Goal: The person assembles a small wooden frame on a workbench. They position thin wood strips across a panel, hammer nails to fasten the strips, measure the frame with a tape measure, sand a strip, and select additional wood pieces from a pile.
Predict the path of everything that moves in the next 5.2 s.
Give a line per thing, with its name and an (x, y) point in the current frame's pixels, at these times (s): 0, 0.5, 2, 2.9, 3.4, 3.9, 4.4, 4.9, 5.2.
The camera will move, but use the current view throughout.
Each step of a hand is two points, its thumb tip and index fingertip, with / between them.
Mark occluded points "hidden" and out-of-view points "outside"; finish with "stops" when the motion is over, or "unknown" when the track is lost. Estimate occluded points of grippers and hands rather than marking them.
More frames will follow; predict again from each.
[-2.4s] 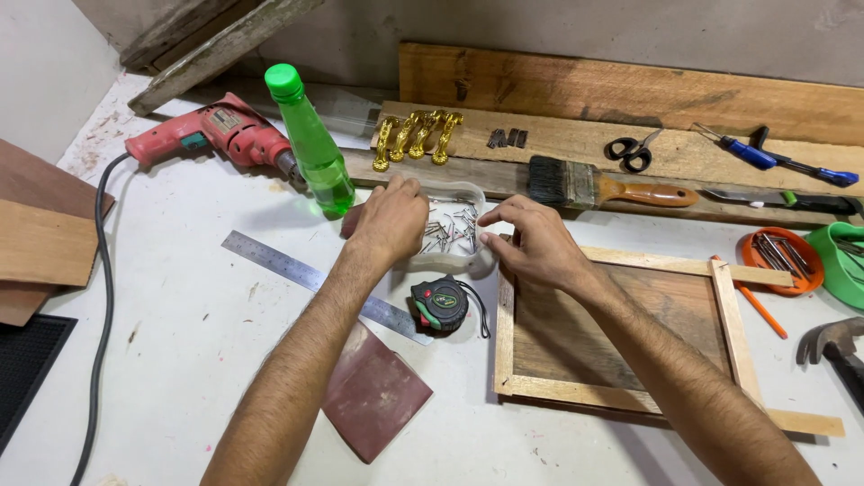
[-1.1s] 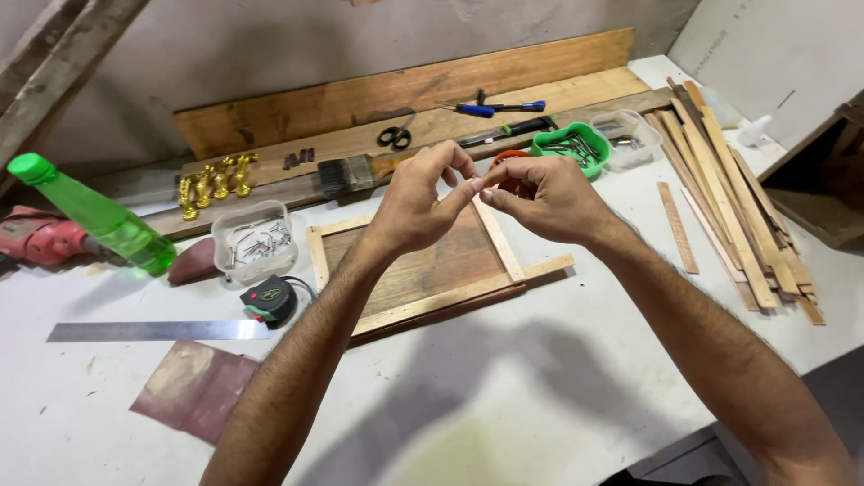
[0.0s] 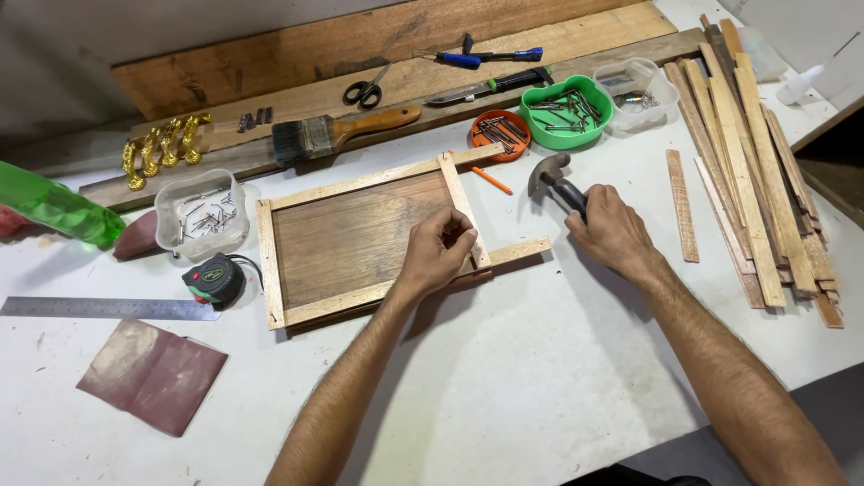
claw hammer with black handle: (583, 207) (584, 204) (562, 254) (552, 256) (573, 221) (585, 231) stops
small nail: (474, 235) (482, 256) (483, 260) (473, 259) (480, 256) (461, 250) hidden hidden hidden
left hand: (472, 232)/(468, 233) (482, 251)/(477, 250) (486, 268)/(479, 262) (478, 268)/(465, 266) (469, 266)/(471, 264) (447, 254)/(451, 250) (305, 255)/(278, 241) (281, 278)/(248, 261) (283, 283)/(250, 265)
right hand: (578, 218)/(593, 210) (561, 193)/(568, 209) (543, 263)/(544, 264) (533, 267)/(542, 270) (555, 226)/(559, 234) (558, 220)/(567, 201) (450, 222)/(469, 195) (439, 230)/(456, 199) (443, 233)/(456, 204)

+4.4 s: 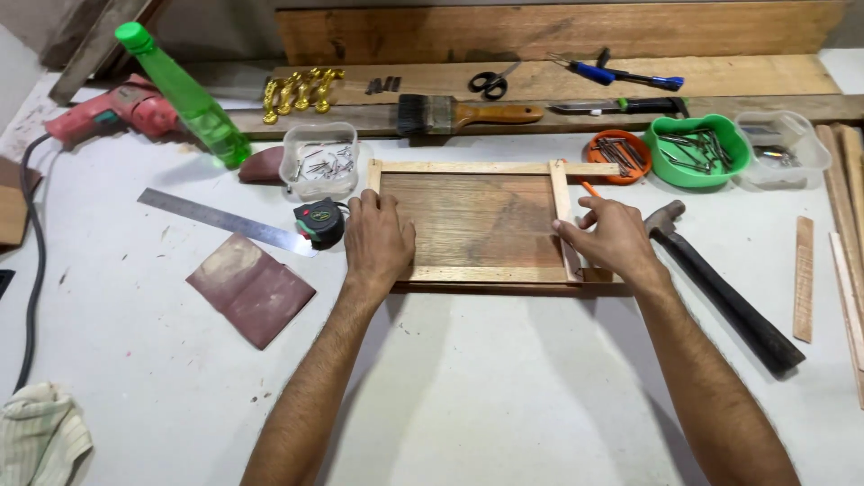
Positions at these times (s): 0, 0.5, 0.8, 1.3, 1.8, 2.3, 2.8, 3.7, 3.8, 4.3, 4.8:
maroon sandpaper sheet: (251, 289) (251, 289) (251, 289) (251, 289) (251, 289) (251, 289) (249, 294) (225, 223) (222, 195) (311, 147) (381, 125)
wooden frame with panel: (470, 224) (461, 224) (461, 228) (466, 235) (454, 237) stops
left hand: (411, 223)/(390, 204) (383, 238)/(358, 215) (383, 243)/(359, 219) (387, 250)/(362, 224) (459, 226)/(435, 204) (396, 217)/(373, 189) (222, 277)/(198, 245) (182, 216)/(181, 200) (167, 192)/(160, 178) (255, 140)/(233, 110) (337, 159)/(338, 140)
right hand: (556, 228)/(580, 207) (540, 233)/(562, 208) (543, 237)/(561, 212) (547, 246)/(564, 221) (582, 249)/(598, 223) (458, 244)/(461, 206) (275, 294)/(271, 252) (263, 254)/(229, 182) (258, 215)/(252, 200) (326, 137)/(317, 129) (402, 123)/(435, 32)

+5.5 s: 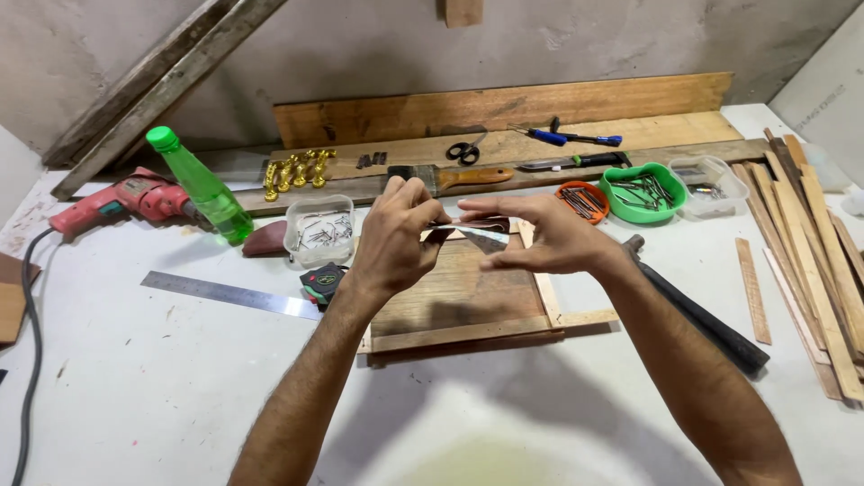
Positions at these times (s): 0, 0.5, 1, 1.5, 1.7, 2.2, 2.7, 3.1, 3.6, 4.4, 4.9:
maroon sandpaper sheet: (470, 234) (543, 267) (535, 264) (537, 276) (543, 289) (540, 282) (528, 261) (543, 293) (538, 274) (541, 282) (542, 281)
left hand: (446, 228)/(440, 223) (509, 285)/(527, 262) (506, 289)/(519, 269) (510, 298)/(521, 279) (516, 312)/(526, 291) (514, 312)/(523, 287) (496, 286)/(514, 267) (514, 314)/(527, 295) (520, 306)/(524, 281) (514, 304)/(526, 286) (519, 306)/(526, 290)
right hand: (486, 264)/(462, 204) (568, 279)/(540, 262) (567, 289)/(529, 265) (570, 301)/(530, 279) (575, 315)/(537, 295) (580, 311)/(535, 289) (564, 281)/(526, 266) (584, 316)/(539, 297) (583, 298)/(536, 282) (577, 302)/(536, 285) (575, 304)/(540, 287)

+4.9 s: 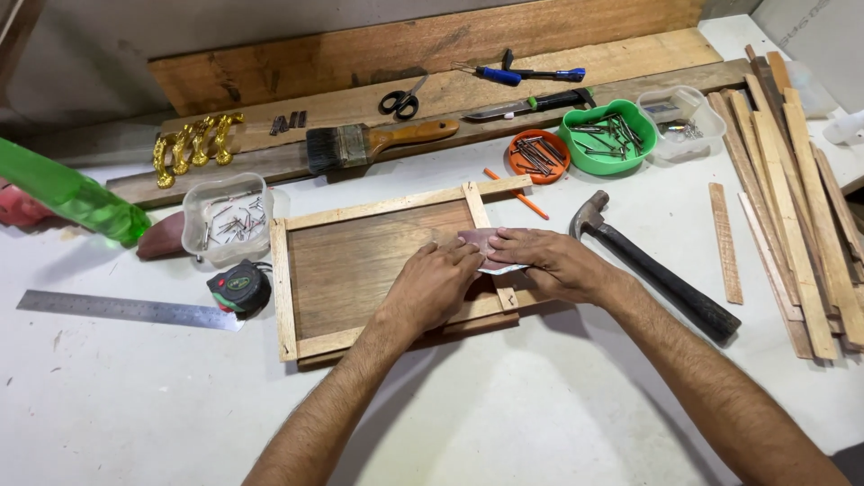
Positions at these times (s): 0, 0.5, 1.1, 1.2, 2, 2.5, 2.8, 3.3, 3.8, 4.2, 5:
maroon sandpaper sheet: (489, 250) (485, 230) (434, 185) (411, 188) (154, 352) (83, 372) (105, 369) (98, 378) (98, 394) stops
left hand: (468, 278)/(475, 259) (470, 250)/(466, 243) (401, 194)/(395, 192) (382, 206)/(370, 192) (56, 405)/(47, 353) (51, 427)/(61, 387) (74, 426)/(78, 387) (58, 454)/(59, 392) (196, 328)/(188, 291) (296, 264)/(292, 240) (433, 273)/(428, 254)
right hand: (531, 269)/(490, 254) (532, 243)/(485, 226) (421, 194)/(421, 177) (401, 204)/(408, 193) (181, 350)/(160, 341) (108, 386)/(50, 389) (125, 396)/(88, 378) (113, 412)/(108, 375) (259, 290)/(254, 259) (350, 265)/(352, 240) (508, 252)/(518, 230)

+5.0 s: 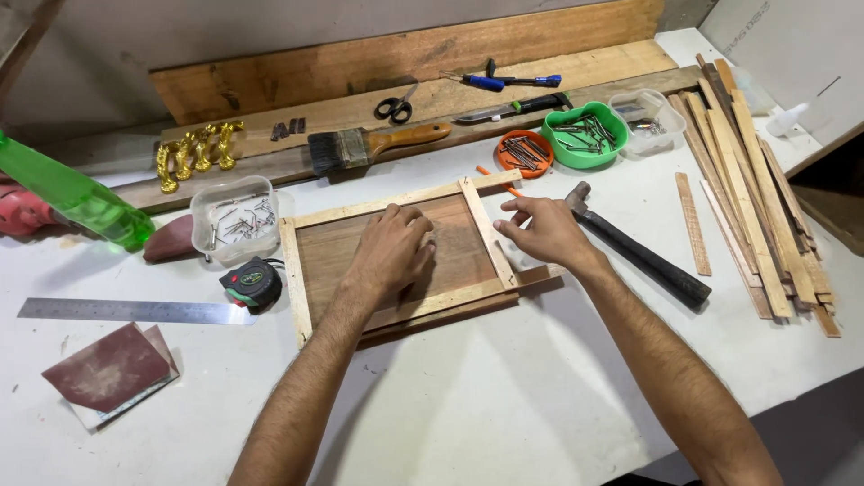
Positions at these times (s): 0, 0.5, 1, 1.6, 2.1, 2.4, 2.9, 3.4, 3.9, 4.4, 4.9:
bunch of long wood strips: (756, 196) (756, 196) (756, 196) (756, 196) (756, 196) (756, 196) (756, 196) (756, 196) (833, 182) (804, 181) (772, 189)
left hand: (432, 247)/(426, 230) (458, 254)/(451, 239) (461, 247)/(453, 233) (325, 276)/(300, 268) (302, 302)/(293, 282) (324, 277)/(307, 268) (443, 203)/(437, 192) (600, 225)/(596, 206) (706, 257)/(720, 231) (739, 274)/(744, 230) (738, 278)/(756, 220)
right hand: (499, 226)/(506, 207) (491, 248)/(492, 232) (493, 245)/(492, 229) (474, 243)/(488, 220) (474, 240)/(491, 222) (491, 230)/(510, 219) (598, 221)/(614, 207) (684, 235)/(696, 221) (797, 270)/(805, 245) (772, 285)/(814, 259) (795, 275)/(827, 241)

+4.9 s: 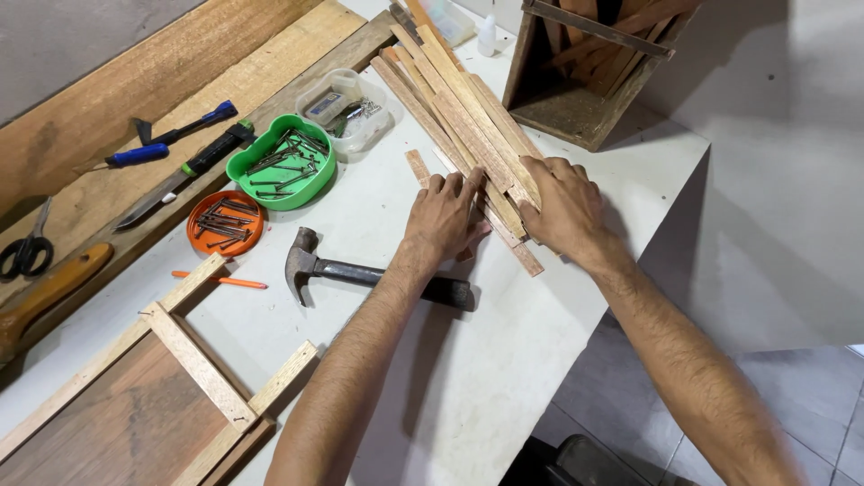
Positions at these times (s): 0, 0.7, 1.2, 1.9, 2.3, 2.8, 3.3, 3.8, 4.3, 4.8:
short thin wood strip: (424, 180) (431, 208) (431, 197) (198, 300) (80, 403) (48, 455) outside outside (209, 371) (397, 265)
left hand: (490, 232)/(475, 166) (455, 239)/(415, 235) (435, 221)/(418, 249) (108, 415)/(124, 417) outside outside outside outside (108, 429)/(92, 438) (378, 275)/(373, 248)
right hand: (526, 209)/(536, 159) (466, 249)/(487, 234) (454, 238)/(467, 214) (237, 237)/(232, 245) (121, 327)/(116, 334) (73, 397)/(38, 400) (53, 441)/(41, 444) (47, 429)/(35, 438) (249, 342)/(242, 336) (417, 303)/(409, 282)

